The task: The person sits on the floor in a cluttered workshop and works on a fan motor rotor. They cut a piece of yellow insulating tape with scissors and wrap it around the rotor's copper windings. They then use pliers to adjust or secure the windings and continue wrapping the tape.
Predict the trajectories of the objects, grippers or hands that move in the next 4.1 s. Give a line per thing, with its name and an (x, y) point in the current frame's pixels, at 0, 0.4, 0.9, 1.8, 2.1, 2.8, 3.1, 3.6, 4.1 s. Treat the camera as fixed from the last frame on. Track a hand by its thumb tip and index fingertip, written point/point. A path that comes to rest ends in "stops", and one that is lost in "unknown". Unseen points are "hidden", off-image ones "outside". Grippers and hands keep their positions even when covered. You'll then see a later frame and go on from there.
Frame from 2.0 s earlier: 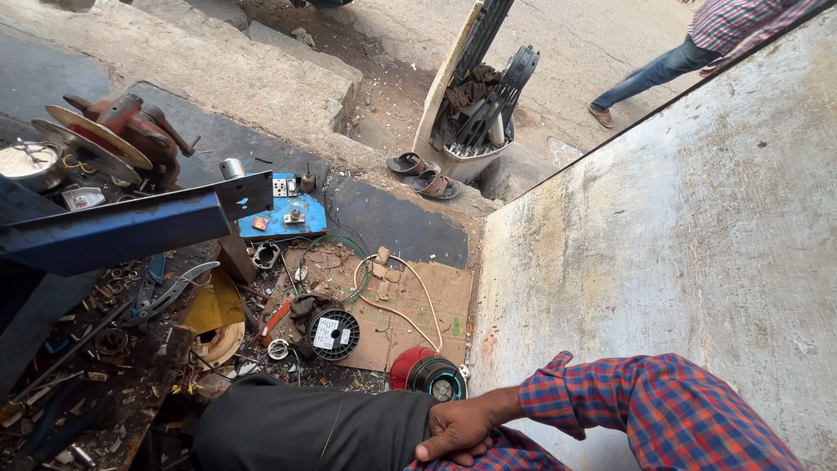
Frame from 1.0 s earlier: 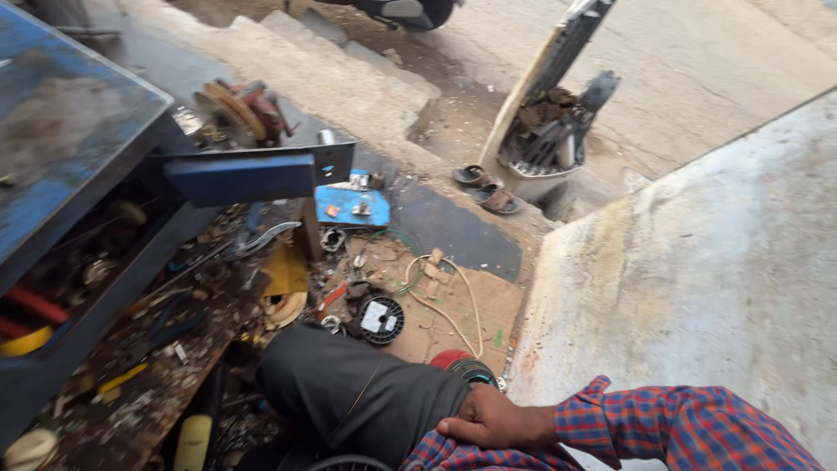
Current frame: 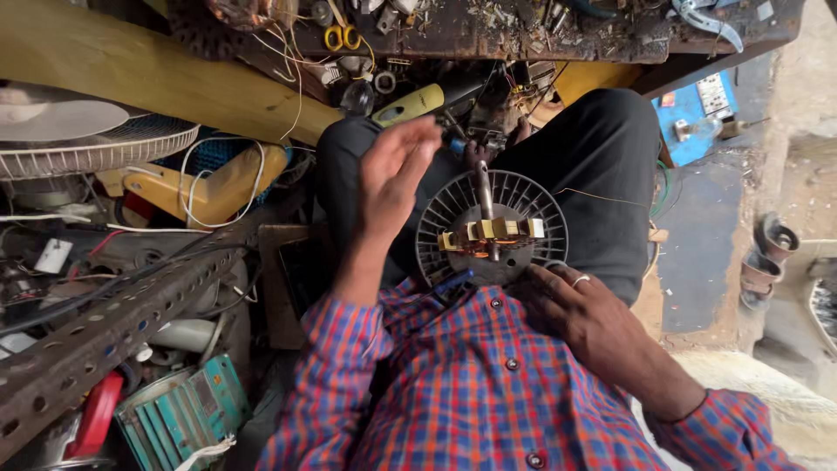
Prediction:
fan motor rotor with shaft and copper windings: (492, 234) (494, 230) (489, 234) (479, 255) (477, 263) (472, 269) (469, 273) (477, 249) (479, 249)
dark-handled metal scissors: (544, 273) (545, 306) (573, 310) (538, 298) (525, 290) (508, 288) (511, 287) (514, 278) (562, 297)
left hand: (441, 145)/(446, 122) (479, 257)/(484, 203) (491, 250)/(484, 204) (481, 233)/(515, 221) (494, 240)/(541, 227) (493, 242)/(510, 241) (484, 238)/(514, 228) (445, 139)/(455, 118) (437, 260)/(441, 232)
right hand: (546, 321)/(524, 292) (579, 343)/(558, 300) (590, 360)/(580, 301) (558, 344)/(557, 292) (541, 328)/(539, 297) (523, 316)/(529, 271) (524, 313)/(528, 272) (538, 321)/(528, 263) (581, 352)/(588, 300)

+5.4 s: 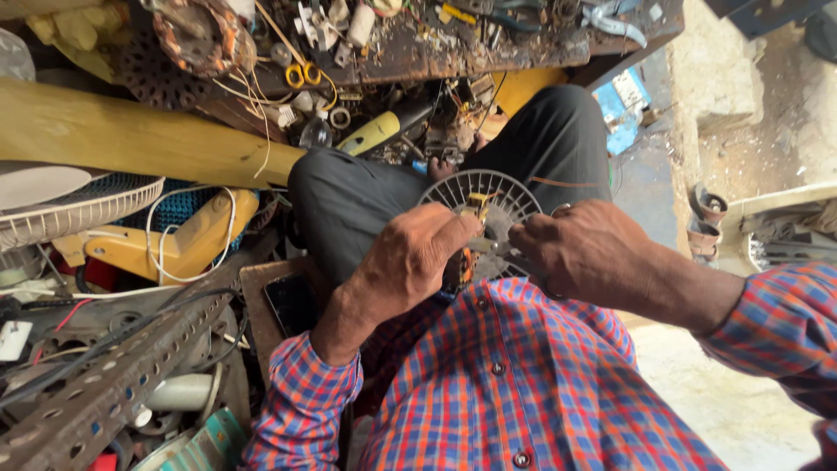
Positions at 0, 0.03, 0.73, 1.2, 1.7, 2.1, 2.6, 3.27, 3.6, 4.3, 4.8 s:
fan motor rotor with shaft and copper windings: (468, 243) (468, 243) (469, 237) (475, 235) (491, 214) (492, 220) (490, 215) (498, 211) (492, 213) (492, 218) (486, 222)
dark-handled metal scissors: (507, 253) (506, 249) (512, 248) (571, 250) (505, 277) (497, 284) (529, 263) stops
thin copper wire strand: (565, 184) (565, 184) (565, 184) (565, 184) (565, 184) (565, 184) (565, 184) (565, 184) (565, 184) (528, 180) (500, 176)
left hand: (455, 232)/(473, 221) (454, 231)/(473, 221) (430, 147)/(434, 145) (501, 196)/(461, 135) (484, 223)/(476, 148) (496, 231)/(492, 160) (493, 229)/(489, 213) (490, 226)/(492, 209) (491, 226)/(493, 209) (493, 231)/(496, 211) (494, 165)/(477, 162)
right hand: (532, 262)/(509, 233) (530, 259)/(507, 230) (535, 262)/(523, 240) (592, 294)/(574, 253) (539, 280)/(541, 279) (535, 300)/(516, 298) (501, 228)/(511, 208) (502, 222)/(515, 205) (501, 223)/(513, 207) (518, 215)/(515, 206) (515, 154)/(517, 147)

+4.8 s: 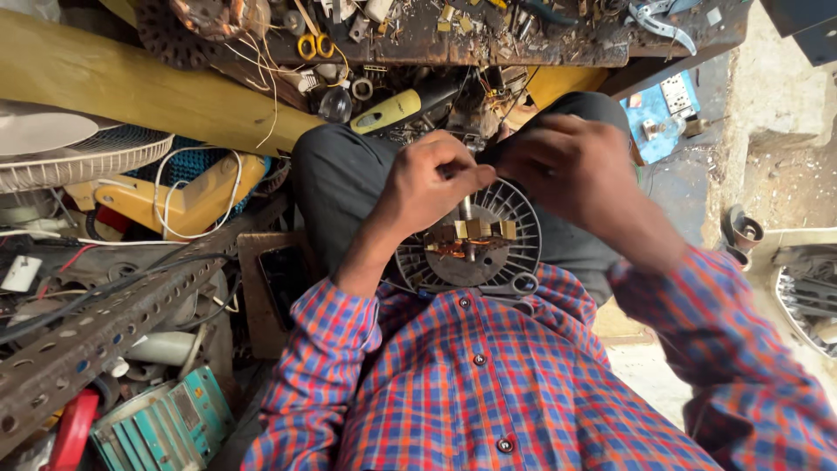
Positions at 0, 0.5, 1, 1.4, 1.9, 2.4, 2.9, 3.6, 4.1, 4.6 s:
fan motor rotor with shaft and copper windings: (469, 234) (479, 233) (477, 230) (471, 227) (478, 231) (490, 226) (482, 224) stops
thin copper wire strand: (504, 181) (515, 201) (507, 194) (501, 189) (511, 145) (509, 175) (500, 187) (509, 153) (507, 165) (506, 178)
left hand: (489, 175)/(474, 167) (479, 262)/(481, 250) (485, 226)/(491, 215) (491, 195)/(480, 187) (494, 188)/(483, 183) (496, 218)/(488, 211) (483, 244)/(484, 227) (495, 194)/(486, 184) (482, 220)/(481, 214) (487, 249)/(477, 247)
right hand: (513, 166)/(515, 159) (517, 196)/(524, 187) (535, 271)/(534, 262) (503, 212)/(514, 201) (513, 167)/(520, 168) (514, 169)/(515, 160) (518, 186)/(516, 175) (517, 154)/(521, 146) (508, 172)/(514, 162) (520, 188)/(523, 181)

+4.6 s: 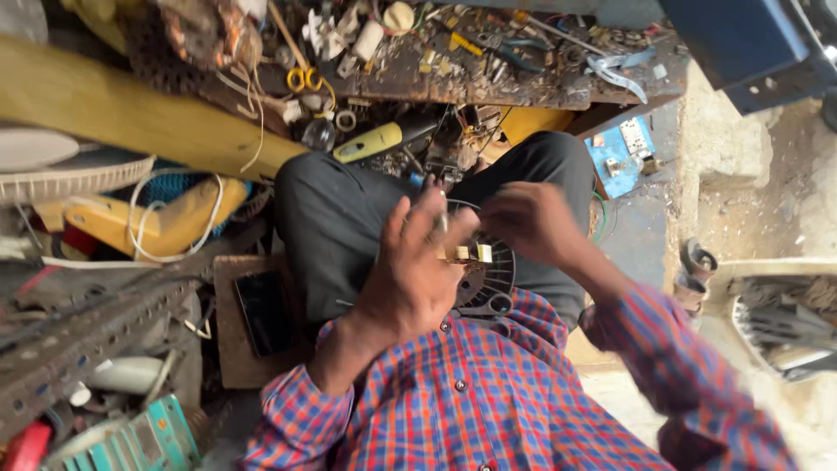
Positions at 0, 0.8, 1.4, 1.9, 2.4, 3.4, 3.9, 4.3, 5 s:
fan motor rotor with shaft and copper windings: (458, 254) (450, 256) (414, 260) (427, 252) (414, 248) (423, 240) (466, 257) (474, 253) (467, 247)
thin copper wire strand: (479, 212) hidden hidden (550, 226) (548, 231) (544, 240) (525, 229) (505, 217) hidden
left hand: (460, 279)/(451, 277) (466, 218)/(458, 212) (419, 289)/(424, 266) (408, 245)/(409, 218) (416, 262)/(424, 240) (433, 265)/(443, 246) (476, 218)/(463, 209) (466, 276)/(468, 261) (470, 235)/(470, 222)
right hand: (492, 222)/(494, 215) (473, 210)/(477, 200) (467, 269)/(461, 259) (450, 211)/(453, 203) (465, 303)/(466, 297) (431, 228)/(427, 217) (479, 203)/(479, 186) (502, 237)/(502, 224) (503, 201)/(503, 189)

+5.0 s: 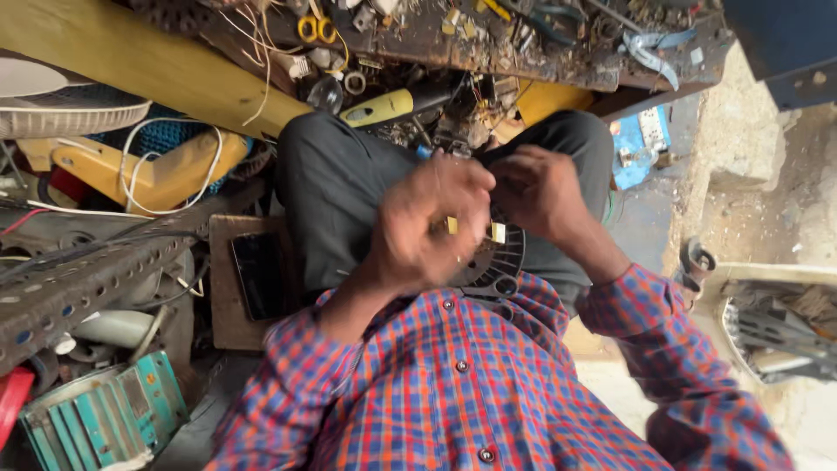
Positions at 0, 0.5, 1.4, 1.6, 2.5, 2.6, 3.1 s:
thin copper wire strand: hidden hidden (553, 177) (518, 220) (537, 204) (538, 202) hidden
left hand: (464, 216)/(466, 203) (469, 257)/(469, 248) (477, 203)/(475, 194) (469, 242)/(476, 232) (479, 210)/(474, 203) (481, 191)/(479, 185) (482, 212)/(474, 202)
right hand: (502, 185)/(504, 171) (506, 207)/(509, 197) (494, 250)/(498, 247) (510, 237)/(506, 230) (481, 224)/(494, 221) (482, 266)/(484, 258) (492, 240)/(487, 235)

